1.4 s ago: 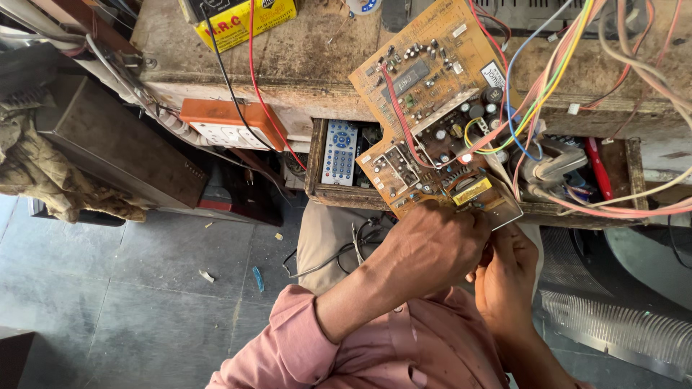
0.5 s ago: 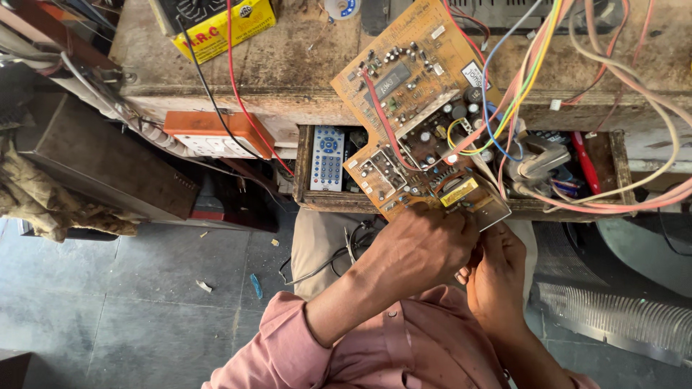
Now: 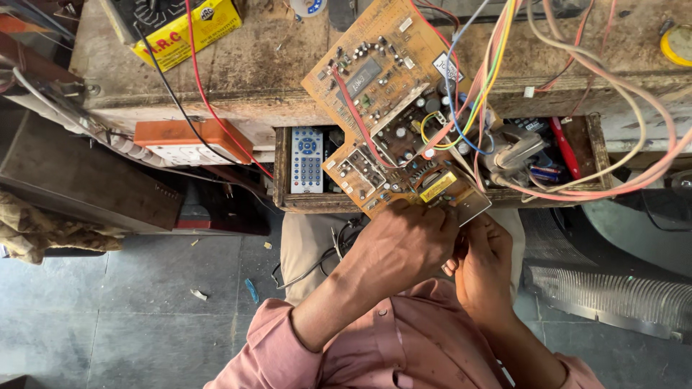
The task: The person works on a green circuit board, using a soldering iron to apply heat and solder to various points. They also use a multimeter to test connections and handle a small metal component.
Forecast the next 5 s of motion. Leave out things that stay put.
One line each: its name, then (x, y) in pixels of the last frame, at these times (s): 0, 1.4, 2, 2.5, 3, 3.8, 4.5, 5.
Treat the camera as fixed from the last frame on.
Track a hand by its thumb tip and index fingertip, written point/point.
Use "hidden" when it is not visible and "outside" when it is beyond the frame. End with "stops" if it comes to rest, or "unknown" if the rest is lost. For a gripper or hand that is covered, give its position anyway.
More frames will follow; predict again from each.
large green and tan circuit board: (391, 113) (422, 135) (457, 193) (427, 203) (468, 136) (429, 138) (512, 68) (520, 66)
left hand: (440, 247)/(439, 233) (450, 234)/(483, 189) (436, 276)/(448, 241) (319, 270)/(333, 194) (322, 147)/(352, 113) (298, 155)/(326, 125) (329, 66)/(336, 18) (348, 81)/(364, 46)
right hand: (472, 209)/(454, 223) (537, 197)/(524, 188) (531, 203)/(520, 186) (550, 202)/(527, 179) (569, 173)/(559, 143) (530, 168)/(528, 140) (603, 160)/(674, 105) (627, 144)/(685, 84)

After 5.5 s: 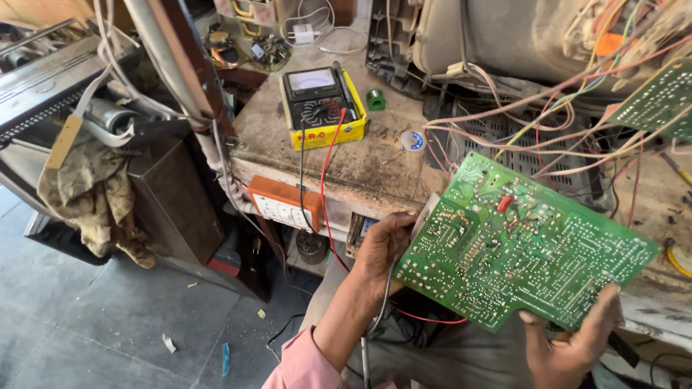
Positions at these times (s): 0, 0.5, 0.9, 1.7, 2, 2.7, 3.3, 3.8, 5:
large green and tan circuit board: (521, 246) (501, 244) (504, 255) (473, 260) (464, 264) (459, 259) (452, 256) (451, 253) (463, 261)
left hand: (410, 218)/(434, 215) (400, 264)/(415, 218) (396, 249)/(412, 219) (401, 264)/(407, 218) (400, 264)/(408, 216) (396, 260)/(401, 217) (394, 258)/(396, 217) (394, 258)/(395, 218) (382, 267)/(381, 228)
right hand: (518, 307)/(612, 289) (518, 298)/(604, 288) (518, 323)/(601, 306) (442, 257)/(452, 254) (419, 251)/(433, 249) (410, 246)/(424, 240) (409, 246)/(422, 243) (412, 245)/(423, 242) outside

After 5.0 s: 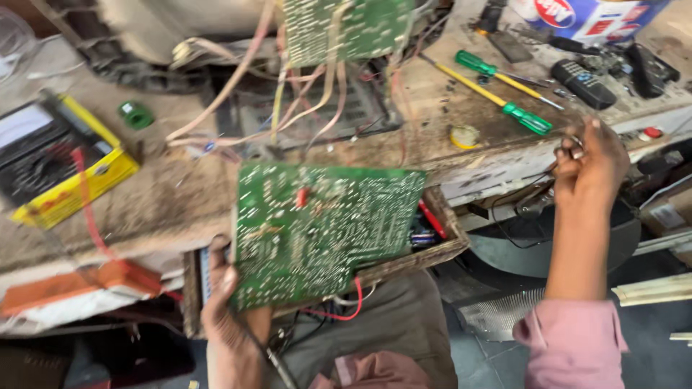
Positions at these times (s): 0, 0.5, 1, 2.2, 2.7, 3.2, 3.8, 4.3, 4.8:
large green and tan circuit board: (319, 232) (327, 240) (320, 243) (305, 251) (317, 243) (338, 222) (321, 221) stops
soldering iron: (568, 45) (629, 94) (622, 147) (597, 171) (599, 175) (587, 198) (404, 238) (381, 237) (377, 234)
left hand: (232, 278)/(226, 234) (244, 256)/(247, 226) (241, 261)/(248, 230) (222, 273)/(232, 250) (239, 268)/(245, 232) (252, 258)/(244, 228) (246, 252)/(236, 234) stops
right hand: (596, 121)/(591, 124) (657, 71)/(645, 77) (652, 154)/(637, 164) (634, 182)/(624, 180) (644, 189)/(627, 198) (645, 233)/(628, 248) (456, 253)/(448, 258) (418, 244)/(423, 235) (413, 238)/(420, 231)

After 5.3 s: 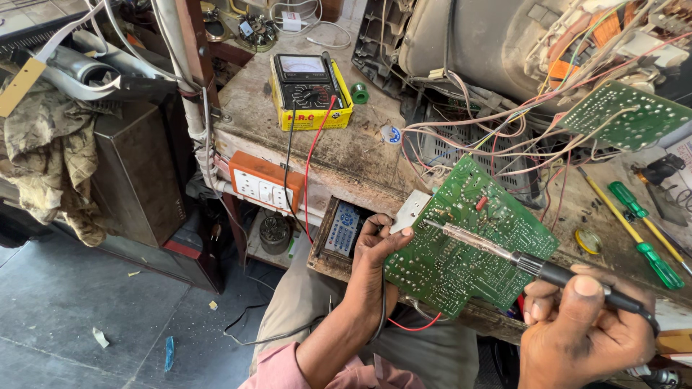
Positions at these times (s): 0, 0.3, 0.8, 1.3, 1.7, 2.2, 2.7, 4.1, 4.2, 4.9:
soldering iron: (534, 265) (532, 265) (533, 263) (532, 263) (556, 267) (593, 280) (594, 278) (576, 270) stops
right hand: (585, 275)/(577, 275) (580, 274)/(575, 276) (585, 274)/(576, 276) (585, 273)/(572, 276) (611, 278)/(595, 292) (657, 299)/(636, 304) (645, 300)/(637, 299) (624, 296)/(621, 292) (624, 295)/(619, 291) (620, 292)/(616, 288)

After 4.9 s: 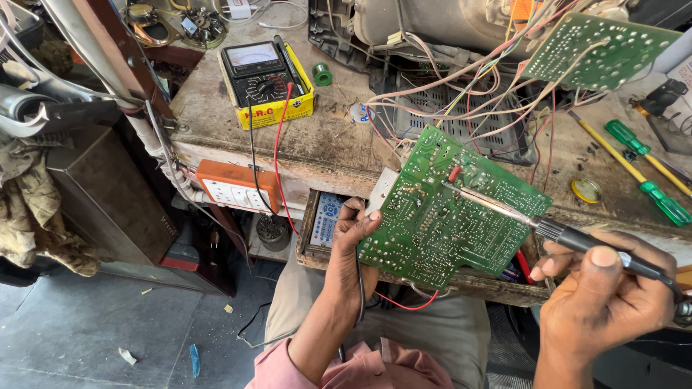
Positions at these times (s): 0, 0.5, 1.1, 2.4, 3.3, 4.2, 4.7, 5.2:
large green and tan circuit board: (450, 210) (445, 208) (443, 210) (442, 206) (445, 208) (455, 211) (471, 212) (477, 208)
soldering iron: (552, 229) (536, 240) (506, 238) (499, 245) (501, 245) (497, 265) (444, 259) (443, 253)
left hand: (373, 219)/(362, 209) (372, 217)/(360, 207) (372, 219)/(359, 210) (372, 219)/(361, 208) (374, 219)/(363, 209) (376, 219)/(368, 211) (373, 217)/(370, 205) (380, 207)/(377, 197)
right hand: (600, 249)/(598, 244) (593, 252)/(579, 249) (558, 244)/(540, 245) (553, 255)/(539, 254) (558, 258)/(546, 254) (438, 291)/(488, 307) (408, 284)/(434, 287) (411, 276)/(436, 277)

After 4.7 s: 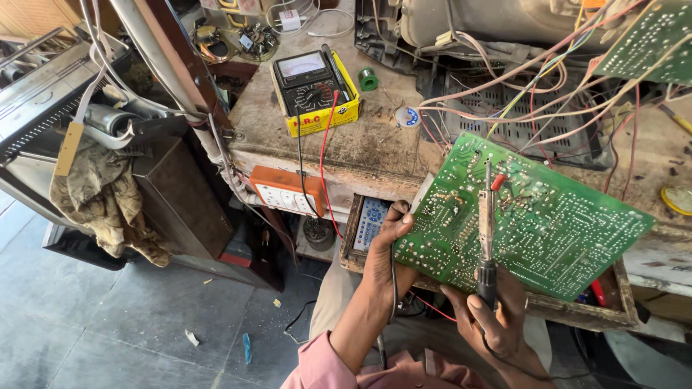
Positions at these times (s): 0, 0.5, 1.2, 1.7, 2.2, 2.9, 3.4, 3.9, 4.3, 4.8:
large green and tan circuit board: (517, 218) (524, 214) (507, 208) (487, 208) (498, 230) (470, 217) stops
soldering iron: (487, 268) (486, 261) (480, 261) (488, 259) (479, 273) (496, 295) (482, 283) (473, 269) (480, 259) (508, 282)
green solder wire spool: (368, 79) (368, 79) (368, 79) (372, 78) (378, 76) (392, 333) (341, 303) (362, 300) (358, 271) (373, 261)
left hand: (409, 221)/(406, 208) (416, 211)/(414, 200) (400, 217)/(395, 188) (367, 87)/(377, 57) (366, 79)/(363, 70) (406, 342)/(400, 340) (372, 297)/(366, 320) (397, 302)/(372, 307) (389, 262)/(371, 275) (390, 246)/(382, 251)
right hand: (447, 291)/(473, 298) (451, 284)/(475, 287) (436, 274)/(463, 284) (439, 271)/(466, 283) (441, 281)/(458, 290) (434, 332)/(485, 336) (448, 308)/(477, 320) (437, 294)/(463, 306) (481, 297)/(493, 279) (530, 309)/(533, 295)

